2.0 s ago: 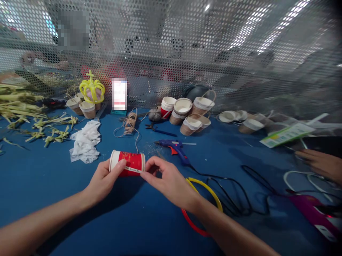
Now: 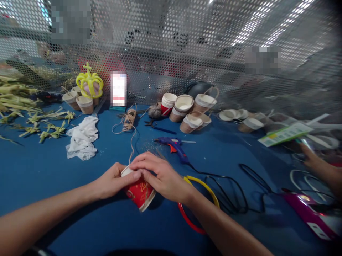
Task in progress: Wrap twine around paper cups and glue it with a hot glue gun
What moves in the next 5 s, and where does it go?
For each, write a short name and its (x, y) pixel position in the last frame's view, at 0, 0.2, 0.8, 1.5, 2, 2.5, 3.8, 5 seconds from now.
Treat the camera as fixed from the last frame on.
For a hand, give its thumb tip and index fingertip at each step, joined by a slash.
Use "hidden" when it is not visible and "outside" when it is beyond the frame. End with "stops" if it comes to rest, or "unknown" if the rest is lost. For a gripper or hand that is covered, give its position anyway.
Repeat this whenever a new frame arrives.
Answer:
red paper cup: (139, 190) (139, 191) (132, 167) (131, 162) (130, 159) stops
blue hot glue gun: (174, 144) (174, 144) (175, 145) (175, 144) (171, 162) (169, 170) (168, 174) (167, 177)
jute twine strand: (131, 155) (130, 155) (115, 147) (113, 145) (113, 145) stops
left hand: (141, 174)/(135, 193) (142, 173)/(133, 192) (130, 154)/(130, 171) (125, 150)/(129, 165) (127, 149)/(129, 164) (125, 148)/(128, 163) (125, 147)/(129, 162) (125, 147)/(126, 162)
right hand: (141, 168)/(129, 170) (142, 168)/(128, 170) (177, 144)/(178, 139) (179, 150)/(179, 146) (164, 173)/(161, 172) (164, 178)/(165, 182) (165, 179)/(167, 183) (165, 183)/(167, 185)

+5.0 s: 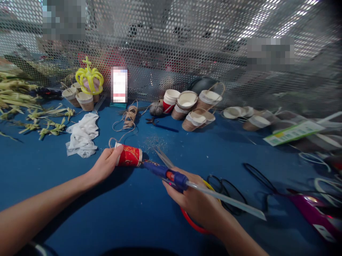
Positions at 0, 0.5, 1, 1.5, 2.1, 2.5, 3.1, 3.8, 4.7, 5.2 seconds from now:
blue hot glue gun: (168, 176) (170, 174) (171, 173) (171, 170) (173, 172) (173, 173) (172, 172) (169, 165) (172, 171) (173, 173)
jute twine strand: (113, 140) (113, 140) (115, 142) (116, 143) (116, 143) (116, 143) (117, 143) (120, 146) stops
left hand: (125, 145)/(126, 160) (126, 146)/(128, 162) (125, 150)/(129, 165) (127, 154)/(127, 170) (126, 152)/(124, 168) (127, 153)/(126, 168) (128, 155)/(127, 169) (126, 156)/(126, 170) (126, 156)/(124, 170) (127, 156)/(127, 170)
right hand: (166, 182)/(168, 184) (166, 181)/(168, 183) (167, 179)/(169, 181) (169, 175)/(166, 178) (168, 178)/(172, 183) (169, 180)/(171, 184) (168, 178)/(170, 181) (178, 177)/(163, 175) (169, 177)/(168, 180) (170, 179)/(172, 184)

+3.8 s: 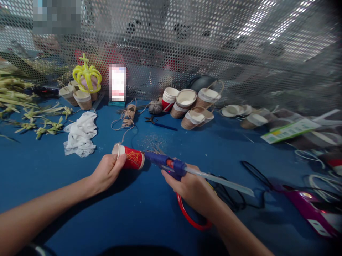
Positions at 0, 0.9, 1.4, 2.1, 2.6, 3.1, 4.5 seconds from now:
blue hot glue gun: (168, 164) (171, 169) (173, 171) (172, 174) (171, 176) (169, 177) (181, 143)
left hand: (125, 155)/(125, 169) (125, 155)/(123, 169) (126, 155)/(126, 169) (127, 155)/(128, 168) (126, 154)/(126, 169) (125, 154)/(120, 169) (132, 157)/(126, 175)
right hand: (177, 175)/(162, 173) (168, 176)/(167, 179) (169, 178)/(171, 182) (169, 181)/(170, 184) (168, 182)/(170, 187) (168, 186)/(168, 189) (136, 165)/(139, 169)

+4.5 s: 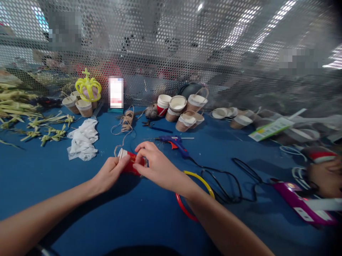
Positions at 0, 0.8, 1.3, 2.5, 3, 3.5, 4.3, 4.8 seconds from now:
red paper cup: (130, 163) (132, 165) (132, 164) (131, 164) (132, 165) (131, 162) (134, 164) (137, 174)
jute twine strand: (119, 146) (143, 146) (144, 146) (143, 147) (143, 146) (150, 146) (148, 153) (131, 147)
left hand: (132, 156)/(128, 173) (134, 161)/(136, 166) (133, 162)/(136, 167) (132, 164)/(135, 170) (132, 168)/(128, 179) (129, 172)/(133, 178) (135, 157)/(138, 160) (139, 170)/(136, 181)
right hand: (136, 163)/(139, 167) (144, 152)/(145, 153) (144, 151)/(146, 153) (143, 151)/(145, 155) (143, 153)/(145, 157) (154, 145)/(154, 157) (154, 158)/(152, 161) (141, 152)/(128, 153)

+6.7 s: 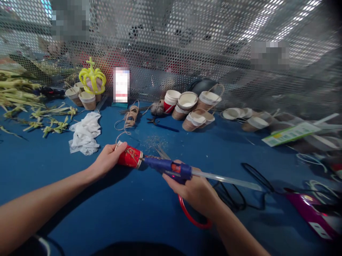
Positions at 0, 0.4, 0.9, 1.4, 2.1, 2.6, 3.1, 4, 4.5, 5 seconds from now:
blue hot glue gun: (172, 168) (169, 173) (169, 176) (170, 175) (171, 168) (168, 162) (171, 171) (168, 178) (171, 169) (172, 169)
left hand: (129, 142)/(131, 156) (129, 142)/(130, 155) (130, 142)/(130, 156) (130, 143)/(131, 158) (130, 146)/(129, 162) (130, 146)/(131, 162) (131, 146)/(132, 161) (130, 145)/(128, 161) (131, 147)/(132, 164) (131, 149)/(131, 166)
right hand: (169, 179)/(161, 179) (166, 179)/(166, 180) (167, 180)/(167, 182) (168, 180)/(169, 183) (168, 173)/(170, 177) (168, 168)/(163, 170) (171, 175)/(166, 179) (169, 184)/(171, 189) (173, 174)/(165, 176) unknown

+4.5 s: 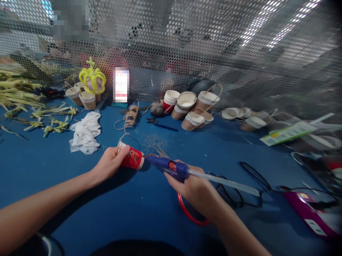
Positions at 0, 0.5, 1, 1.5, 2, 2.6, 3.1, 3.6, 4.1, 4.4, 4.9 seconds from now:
red paper cup: (131, 158) (132, 158) (131, 158) (131, 157) (131, 158) (131, 158) (131, 157) (132, 159) (134, 169) (134, 162) (136, 167)
blue hot glue gun: (170, 167) (171, 167) (171, 167) (168, 175) (171, 168) (167, 159) (184, 144) (180, 141) (181, 144) (181, 144) hidden
jute twine strand: (120, 140) (120, 140) (120, 140) (120, 140) (120, 140) (120, 141) (120, 138) (120, 139) (122, 138) (158, 145) (157, 145)
left hand: (131, 146)/(132, 162) (131, 147)/(131, 164) (131, 146)/(131, 162) (130, 145)/(130, 160) (131, 146)/(134, 161) (131, 147)/(134, 162) (130, 145)/(129, 160) (132, 147)/(130, 163) (136, 157)/(129, 170) (137, 152)/(135, 159) (140, 158)/(138, 164)

